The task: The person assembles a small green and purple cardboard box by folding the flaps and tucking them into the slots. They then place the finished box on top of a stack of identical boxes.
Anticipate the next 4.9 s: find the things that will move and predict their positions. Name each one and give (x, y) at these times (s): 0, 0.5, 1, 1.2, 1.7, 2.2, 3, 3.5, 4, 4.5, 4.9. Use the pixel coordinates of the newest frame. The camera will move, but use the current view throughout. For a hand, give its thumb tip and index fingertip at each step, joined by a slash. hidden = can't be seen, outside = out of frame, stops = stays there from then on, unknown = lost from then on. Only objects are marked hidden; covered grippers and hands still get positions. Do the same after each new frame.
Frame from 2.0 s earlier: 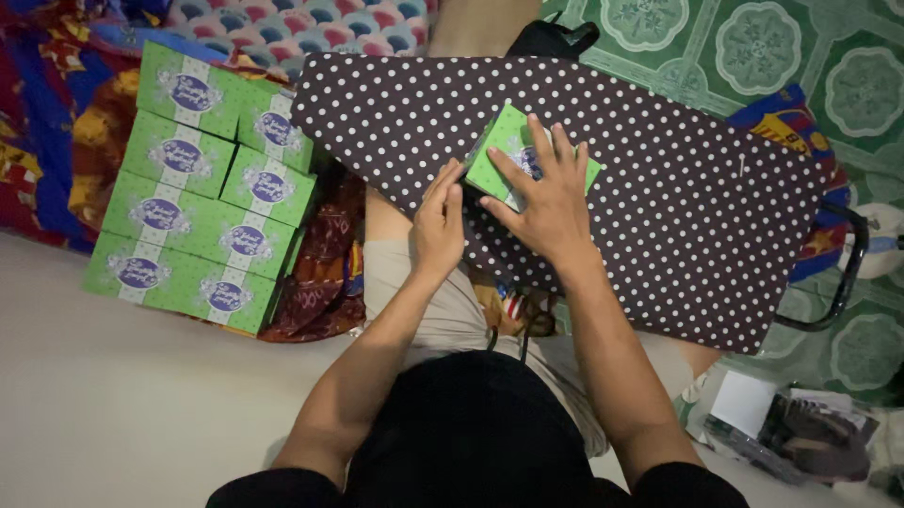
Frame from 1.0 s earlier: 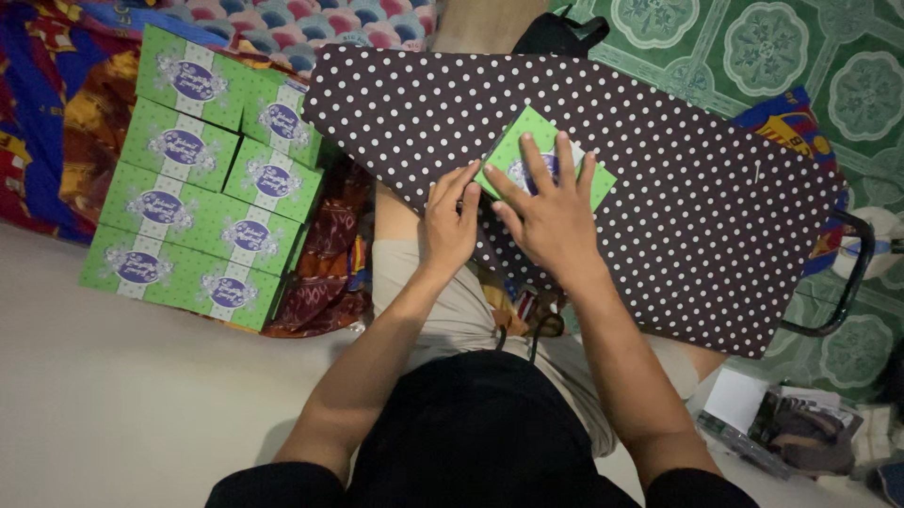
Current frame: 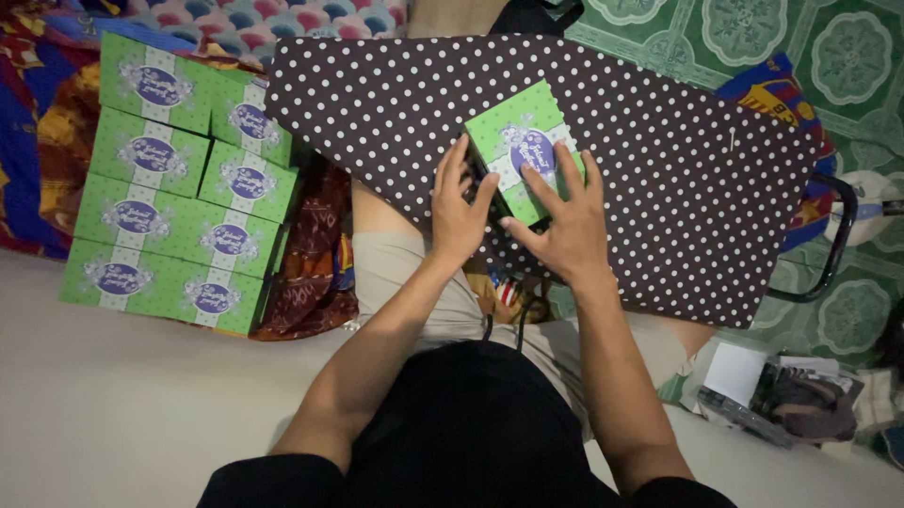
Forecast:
green and purple cardboard box: (525, 154) (526, 155) (532, 167) (533, 171) (531, 168) (533, 170) (549, 174) (571, 196) (563, 194) (566, 186) (596, 192)
left hand: (494, 175)/(462, 137) (505, 192)/(499, 171) (497, 186)/(486, 150) (496, 178)/(496, 163) (482, 228)/(486, 210) (480, 227)/(490, 211) (483, 207)/(498, 195) (501, 229)/(510, 215) (495, 230)/(502, 216) (488, 208)/(500, 193) (531, 242)/(546, 226)
right hand: (510, 224)/(525, 173) (521, 205)/(524, 173) (553, 206)/(564, 177) (551, 211)/(560, 187) (498, 226)/(503, 214) (518, 236)/(521, 232) (524, 237)/(523, 230) (526, 233)/(527, 225) (582, 249)/(586, 244) (585, 256)/(585, 245) (545, 241)/(550, 235)

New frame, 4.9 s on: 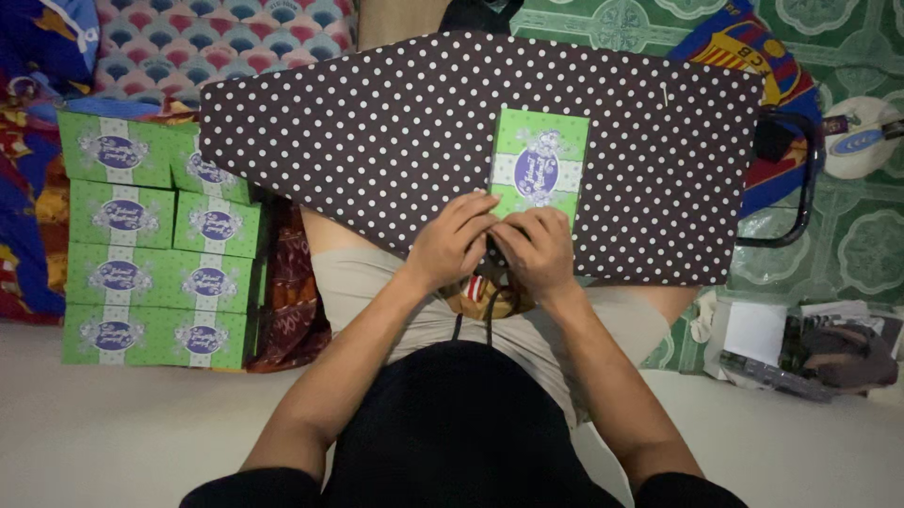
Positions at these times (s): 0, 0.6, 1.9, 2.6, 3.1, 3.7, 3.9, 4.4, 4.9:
green and purple cardboard box: (537, 175) (539, 171) (484, 161) (482, 191) (473, 194) (481, 202) (476, 201) (480, 203) (488, 218)
left hand: (484, 235)/(493, 217) (485, 235)/(493, 220) (520, 205)/(527, 175) (527, 174)/(530, 149) (442, 159)/(438, 146) (436, 158)/(435, 153) (434, 157)/(434, 152) (432, 160)/(432, 154) (454, 207)/(447, 202)
right hand: (495, 232)/(497, 225) (560, 233)/(562, 229) (537, 200)/(530, 187) (558, 205)/(560, 192) (478, 165)/(482, 153) (448, 162)/(450, 154) (477, 163)/(478, 156) (536, 162)/(537, 161) (503, 162)/(504, 154)

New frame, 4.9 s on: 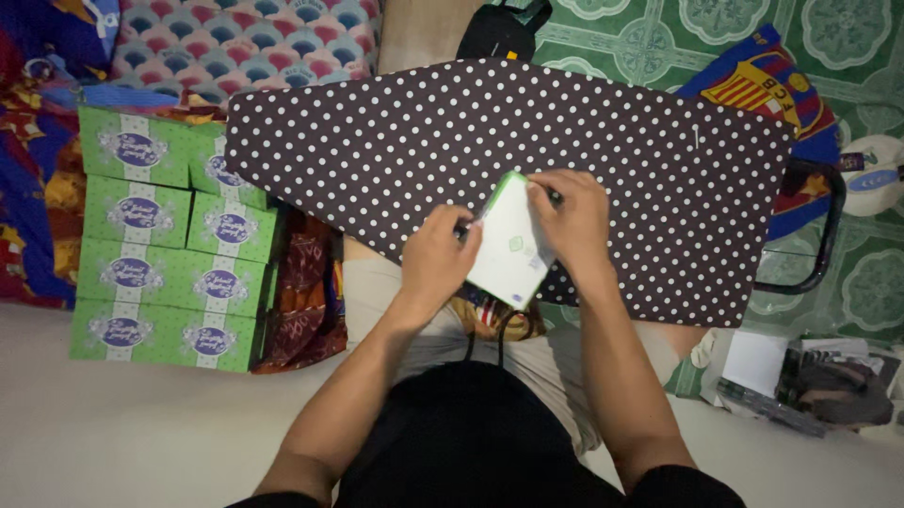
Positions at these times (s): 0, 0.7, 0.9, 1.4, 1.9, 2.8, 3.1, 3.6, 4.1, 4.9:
green and purple cardboard box: (511, 240) (516, 243) (519, 243) (520, 246) (534, 233) (533, 234) (536, 234) (529, 244) (526, 240) (527, 235)
left hand: (478, 227)/(470, 220) (493, 183)/(491, 182) (493, 183)/(491, 182) (484, 194)/(475, 188) (486, 195)/(482, 183) (488, 189)/(487, 184) (486, 189)/(486, 184) (487, 227)/(473, 233) (505, 185)/(503, 177) (482, 194)/(476, 190)
right hand: (530, 185)/(532, 176) (529, 190)/(530, 184) (556, 194)/(557, 192) (557, 201)/(563, 196) (496, 188)/(495, 183) (569, 199)/(570, 196) (592, 197)/(592, 191) (565, 195)/(567, 186) (518, 185)/(519, 179) (565, 202)/(571, 193)

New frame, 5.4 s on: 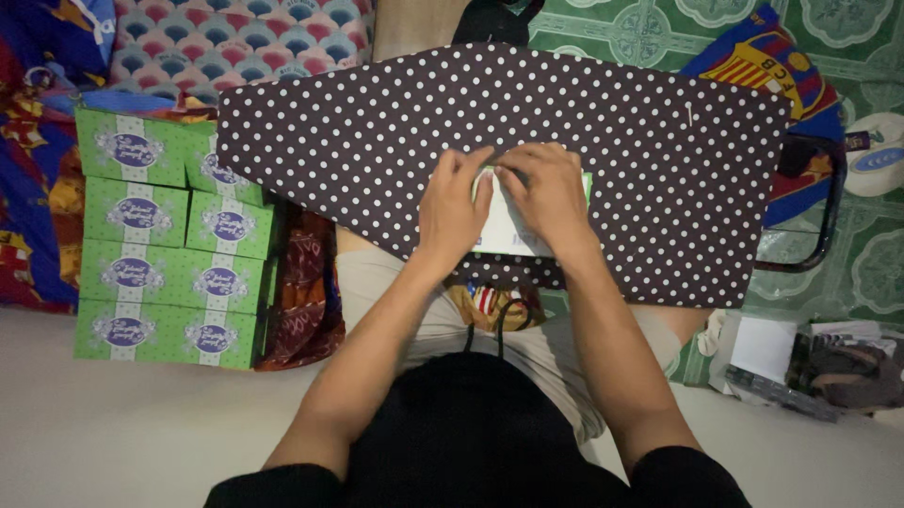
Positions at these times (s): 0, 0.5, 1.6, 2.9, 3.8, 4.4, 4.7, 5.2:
green and purple cardboard box: (528, 212) (529, 214) (538, 163) (527, 176) (525, 176) (526, 179) (525, 179) (508, 183)
left hand: (490, 178)/(488, 156) (490, 169)/(489, 166) (474, 176)/(470, 154) (483, 228)/(488, 214) (476, 214)/(464, 194) (488, 178)/(461, 134) (485, 183)/(445, 140) (478, 185)/(438, 166)
right hand: (499, 172)/(499, 164) (551, 179)/(548, 174) (593, 191)/(605, 159) (499, 226)/(500, 215) (580, 217)/(595, 188) (567, 182)/(591, 143) (569, 186)/(609, 136) (560, 196)/(569, 204)

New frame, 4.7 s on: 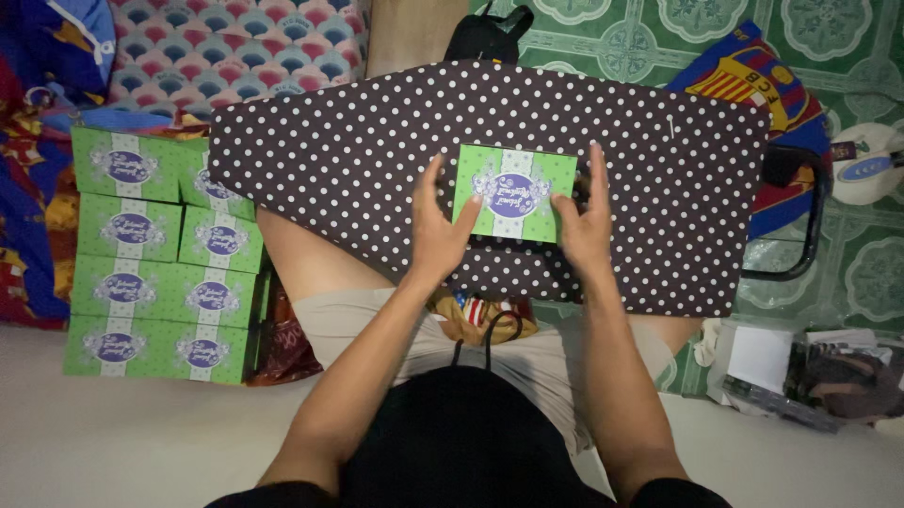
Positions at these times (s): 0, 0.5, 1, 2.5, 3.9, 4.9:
green and purple cardboard box: (514, 195) (497, 199) (499, 203) (489, 210) (205, 257) (210, 238)
left hand: (475, 199)/(435, 157) (468, 201)/(428, 183) (494, 213)/(484, 185) (463, 234)/(420, 190) (242, 281)/(180, 295) (255, 258)/(183, 277)
right hand: (559, 201)/(596, 151) (550, 211)/(559, 218) (530, 233)/(542, 237) (518, 220)/(552, 182) (250, 252)/(233, 187) (266, 227)/(240, 166)

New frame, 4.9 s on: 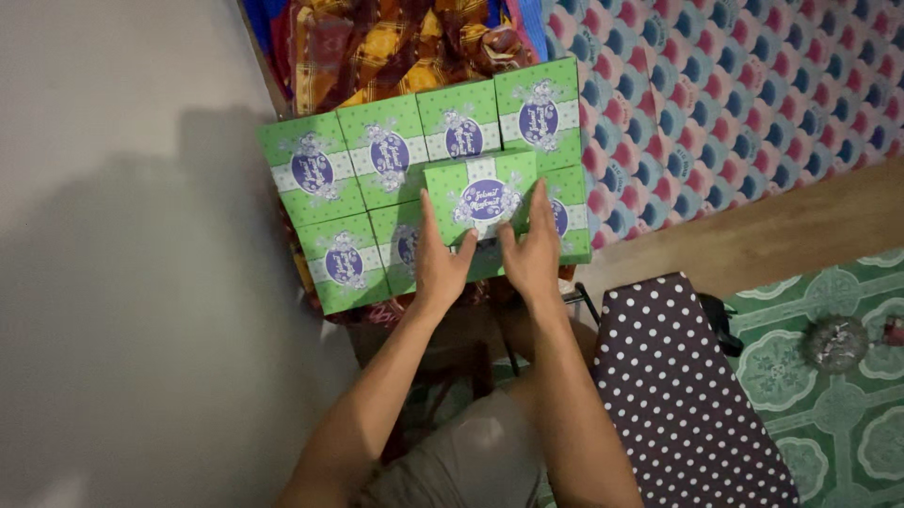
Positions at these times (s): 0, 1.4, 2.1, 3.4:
green and purple cardboard box: (483, 199) (468, 223) stops
left hand: (475, 233)/(420, 190) (483, 258)/(429, 213) (527, 381)/(528, 359) outside/(758, 493)
right hand: (506, 226)/(546, 181) (493, 236)/(536, 198) (541, 382)/(544, 358) outside

